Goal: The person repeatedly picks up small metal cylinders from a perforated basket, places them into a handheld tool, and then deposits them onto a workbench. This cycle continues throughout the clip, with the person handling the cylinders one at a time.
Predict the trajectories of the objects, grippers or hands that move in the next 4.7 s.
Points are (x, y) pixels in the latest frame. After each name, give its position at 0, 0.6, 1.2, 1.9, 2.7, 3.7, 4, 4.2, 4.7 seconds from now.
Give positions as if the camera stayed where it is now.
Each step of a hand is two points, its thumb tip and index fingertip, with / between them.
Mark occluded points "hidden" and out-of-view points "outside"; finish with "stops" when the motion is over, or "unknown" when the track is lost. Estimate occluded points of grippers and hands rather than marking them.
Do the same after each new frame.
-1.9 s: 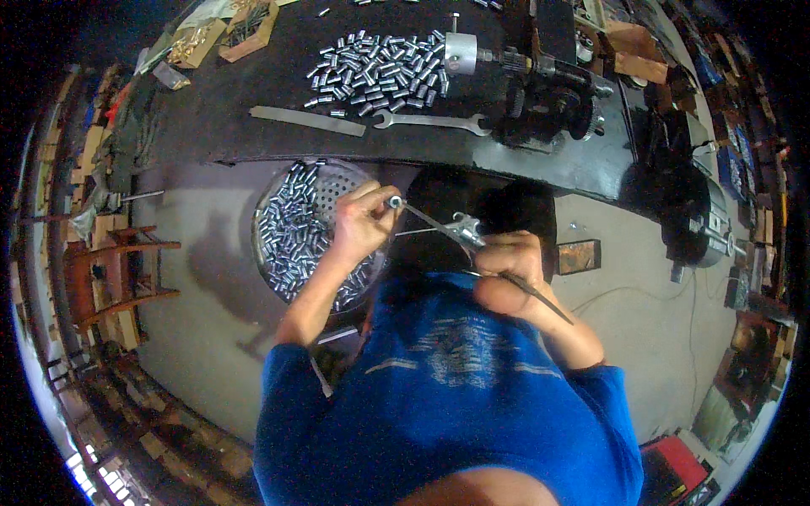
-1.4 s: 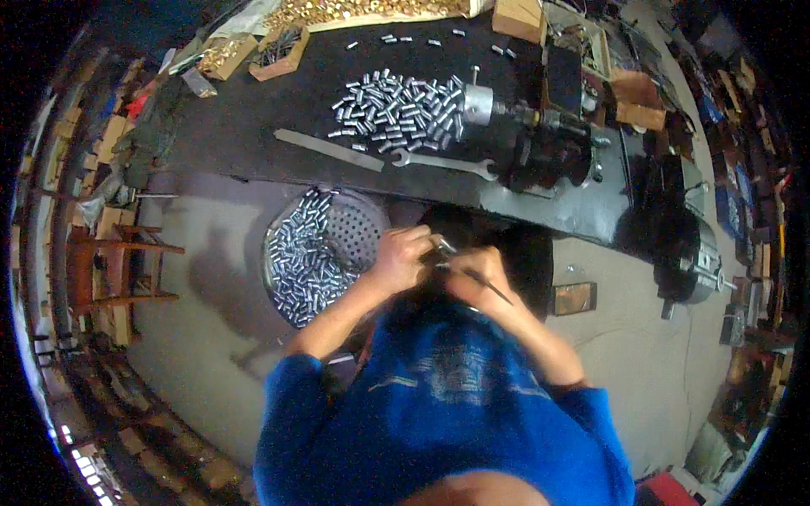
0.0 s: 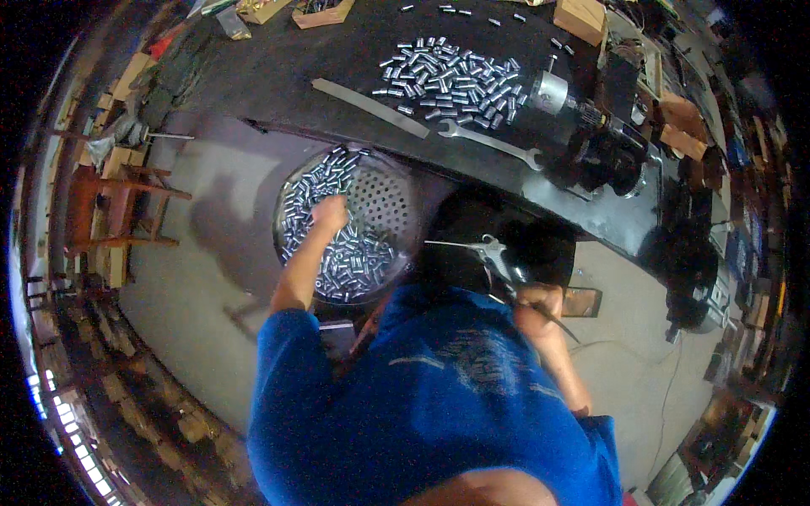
long thin metal file: (529, 302) (526, 303) (494, 308) (491, 307) (509, 313) (504, 263) (493, 245) (533, 280) (522, 301)
small steel plug gauge: (519, 275) (516, 278) (475, 277) (472, 282) (489, 278) (487, 231) (517, 250) (537, 264) hidden
small metal cylinder: hidden (355, 203) (443, 260) (460, 271) (451, 253) (463, 221) (470, 214) (428, 183) (422, 137)
left hand: (343, 212)/(341, 206) (363, 206)/(361, 202) (436, 246)/(451, 257) (459, 283)/(464, 268) (444, 251)/(456, 240) (449, 226)/(465, 213) (459, 227)/(472, 217) (435, 191)/(436, 183) (432, 144)/(424, 129)
right hand: (518, 307)/(531, 310) (514, 309)/(527, 312) (481, 317)/(496, 315) (475, 316)/(489, 314) (487, 316)/(509, 314) (487, 273)/(507, 273) (480, 256)/(497, 259) (524, 302)/(547, 299) (509, 312)/(528, 311)

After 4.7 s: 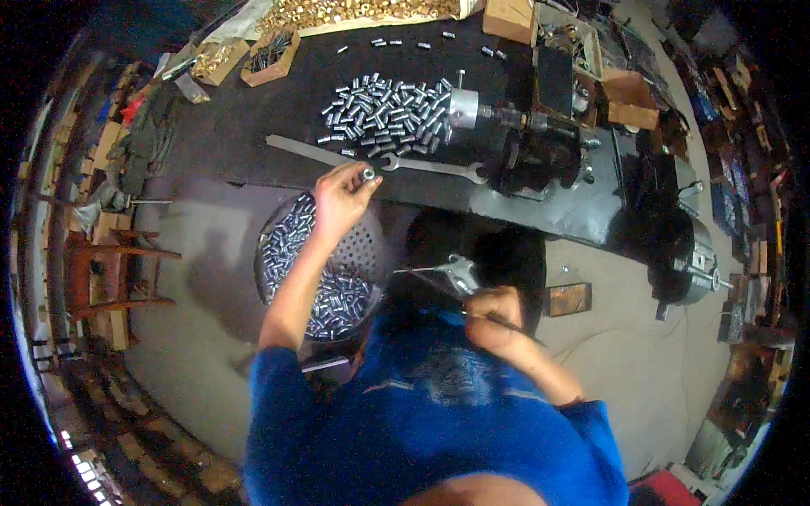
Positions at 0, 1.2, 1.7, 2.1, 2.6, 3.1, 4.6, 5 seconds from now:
long thin metal file: (481, 312) (476, 315) (471, 315) (458, 316) (450, 317) (452, 317) (495, 301) (491, 292)
small steel plug gauge: hidden hidden hidden (434, 292) (427, 292) (434, 294) (481, 272) (471, 265)
small metal cylinder: hidden hidden (342, 245) (406, 279) (411, 284) (420, 286) (398, 214) (428, 140)
left hand: (377, 180)/(368, 167) (336, 254)/(324, 253) (350, 247)/(350, 246) (393, 264)/(413, 276) (400, 267)/(413, 282) (421, 295)/(425, 279) (402, 215)/(399, 207) (433, 154)/(431, 141)
right hand: (469, 325)/(490, 321) (469, 327)/(486, 326) (463, 327)/(479, 325) (444, 324)/(457, 323) (438, 327)/(453, 321) (438, 326)/(450, 321) (479, 311)/(500, 309) (476, 301)/(490, 304)

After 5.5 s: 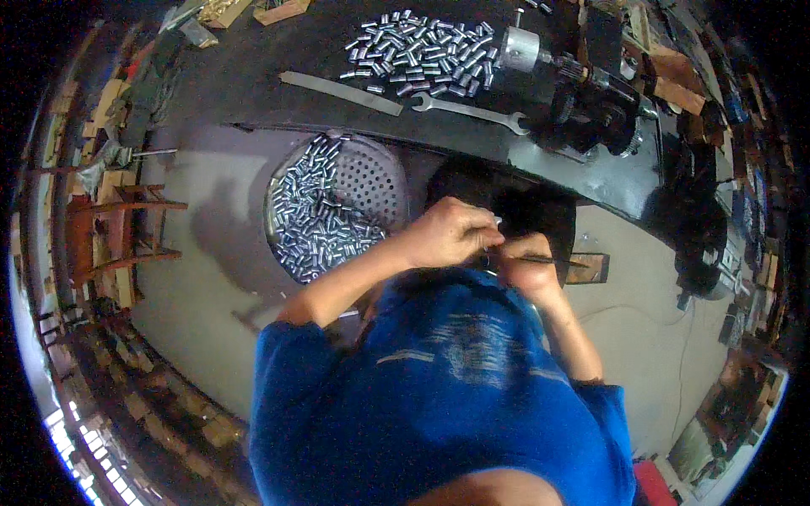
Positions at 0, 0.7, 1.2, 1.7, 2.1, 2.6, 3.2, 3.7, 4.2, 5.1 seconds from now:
long thin metal file: (526, 258) (503, 263) (509, 262) (509, 265) (487, 264) (474, 276) (490, 279) (506, 273) (526, 291) (529, 278)
small steel plug gauge: hidden hidden hidden hidden hidden (458, 257) (471, 250) (491, 257) (515, 265) (515, 248)
small metal cylinder: hidden hidden hidden (373, 222) (400, 217) (444, 249) (456, 239) (446, 217) (435, 217) (432, 54)
left hand: (498, 240)/(493, 237) (449, 206)/(455, 207) (364, 220)/(369, 216) (375, 222)/(373, 216) (408, 228)/(407, 214) (436, 256)/(450, 240) (425, 223)/(430, 207) (458, 228)/(458, 217) (426, 219)/(438, 207) (436, 59)/(431, 48)
right hand: (503, 268)/(518, 274) (517, 264)/(528, 275) (510, 273)/(524, 277) (508, 276)/(525, 279) (490, 278)/(501, 279) (469, 289)/(471, 282) (478, 285)/(496, 282) (497, 285)/(509, 285) (513, 312)/(541, 305) (515, 292)/(536, 291)

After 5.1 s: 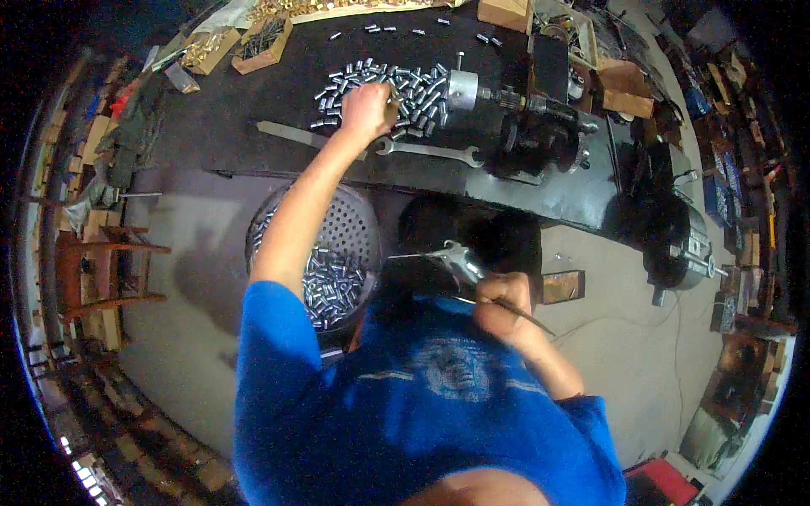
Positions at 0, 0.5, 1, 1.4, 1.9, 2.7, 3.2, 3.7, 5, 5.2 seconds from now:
long thin metal file: (491, 297) (490, 305) (482, 305) (462, 311) (449, 306) (451, 315) (475, 302) (481, 311) (480, 271) (516, 275)
small steel plug gauge: (475, 272) (461, 277) (449, 281) (439, 284) (427, 283) (437, 284) (449, 280) (460, 287) (464, 247) (511, 252)
small metal cylinder: hidden hidden hidden (387, 265) (409, 276) (425, 277) (413, 260) (398, 255) (408, 224) (402, 153)
left hand: (394, 106)/(390, 95) (325, 217)/(326, 206) (355, 260)/(348, 257) (386, 273)/(390, 261) (410, 290)/(419, 271) (421, 275)/(429, 272) (420, 269)/(418, 257) (394, 257)/(400, 245) (409, 228)/(411, 215) (410, 160)/(403, 148)
right hand: (479, 311)/(499, 309) (483, 312)/(500, 313) (476, 318)/(491, 319) (451, 318)/(467, 314) (439, 316)/(453, 310) (442, 317)/(450, 312) (462, 319)/(480, 313) (465, 338)/(494, 325) (468, 284)/(489, 282) (501, 289)/(518, 291)

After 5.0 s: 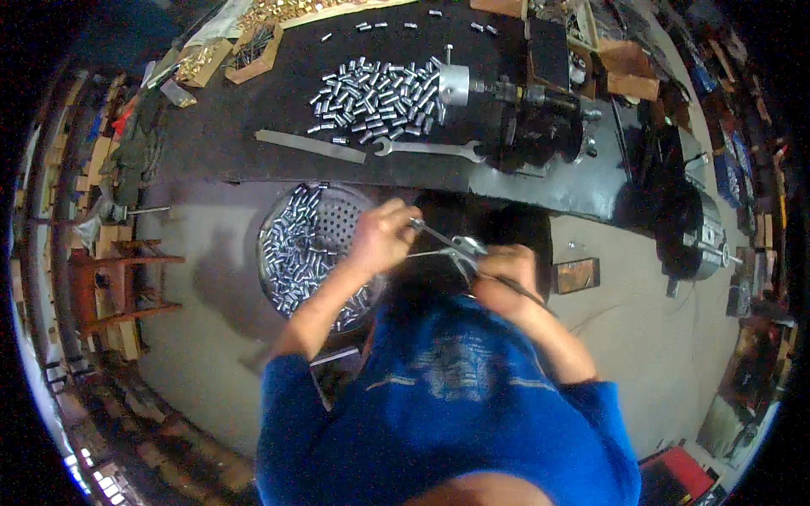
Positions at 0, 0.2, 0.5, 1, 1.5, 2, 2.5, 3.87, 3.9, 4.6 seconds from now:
long thin metal file: (487, 271) (525, 273) (521, 294) (506, 299) (499, 307) (466, 306) (448, 301) (457, 280) (473, 288) (503, 302)
small steel plug gauge: (470, 247) (519, 250) (508, 264) (488, 274) (484, 280) (445, 282) (429, 285) (433, 254) (454, 259) (492, 273)
small metal cylinder: (414, 223) (403, 150) (410, 73) hidden hidden hidden hidden hidden hidden hidden
small metal cylinder: hidden hidden hidden hidden hidden (373, 254) (418, 280) (421, 249) (415, 245) (368, 100)
left hand: (414, 227)/(416, 213) (412, 157)/(405, 145) (417, 76)/(408, 67) (342, 259)/(345, 250) (349, 267)/(350, 261) (380, 262)/(377, 250) (413, 284)/(422, 271) (421, 255)/(421, 241) (415, 250)/(415, 236) (374, 109)/(369, 97)
right hand: (475, 284)/(496, 281) (509, 289)/(527, 290) (504, 297)/(520, 300) (492, 310)/(513, 308) (488, 311)/(503, 316) (457, 317)/(471, 315) (438, 315)/(450, 309) (445, 289)/(461, 286) (456, 294)/(474, 291) (492, 309)/(509, 311)

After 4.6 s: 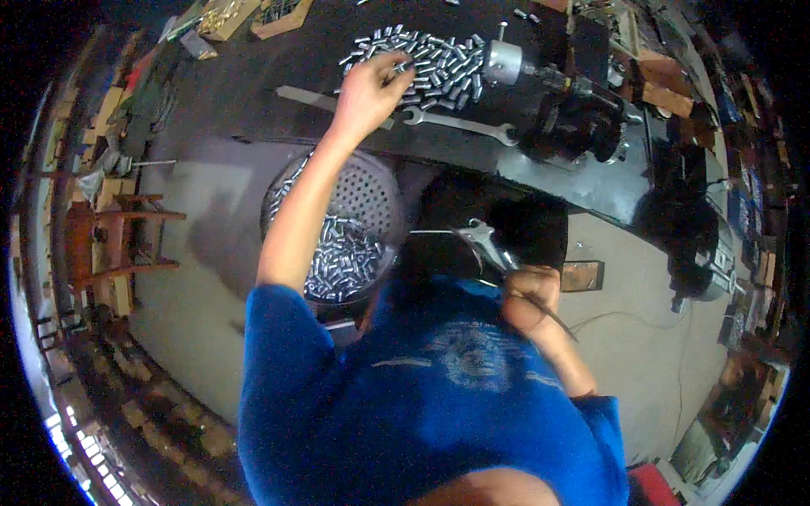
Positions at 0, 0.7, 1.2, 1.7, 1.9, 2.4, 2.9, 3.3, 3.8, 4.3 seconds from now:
long thin metal file: (519, 291) (504, 291) (473, 287) (468, 296) (481, 283) (501, 302) (481, 269) (524, 295) (526, 295) (514, 296)
small steel plug gauge: (511, 259) (476, 259) (450, 259) (450, 268) (455, 265) (485, 275) (453, 235) (514, 261) (514, 264) (503, 270)
small metal cylinder: hidden (358, 217) (420, 243) (439, 263) (438, 254) (416, 229) (430, 225) (398, 154) (438, 42) hidden
left hand: (406, 76)/(401, 64) (363, 224)/(364, 215) (415, 254)/(425, 242) (438, 262)/(443, 261) (441, 258)/(446, 252) (416, 236)/(420, 221) (432, 231)/(433, 216) (408, 154)/(403, 146) (448, 53)/(442, 40) (350, 217)/(354, 206)
right hand: (507, 297)/(523, 301) (494, 302)/(509, 303) (460, 296)/(476, 291) (459, 304)/(466, 295) (462, 299)/(465, 294) (488, 321)/(513, 312) (463, 279)/(483, 275) (512, 304)/(528, 303) (512, 303)/(529, 304) (503, 309)/(523, 308)

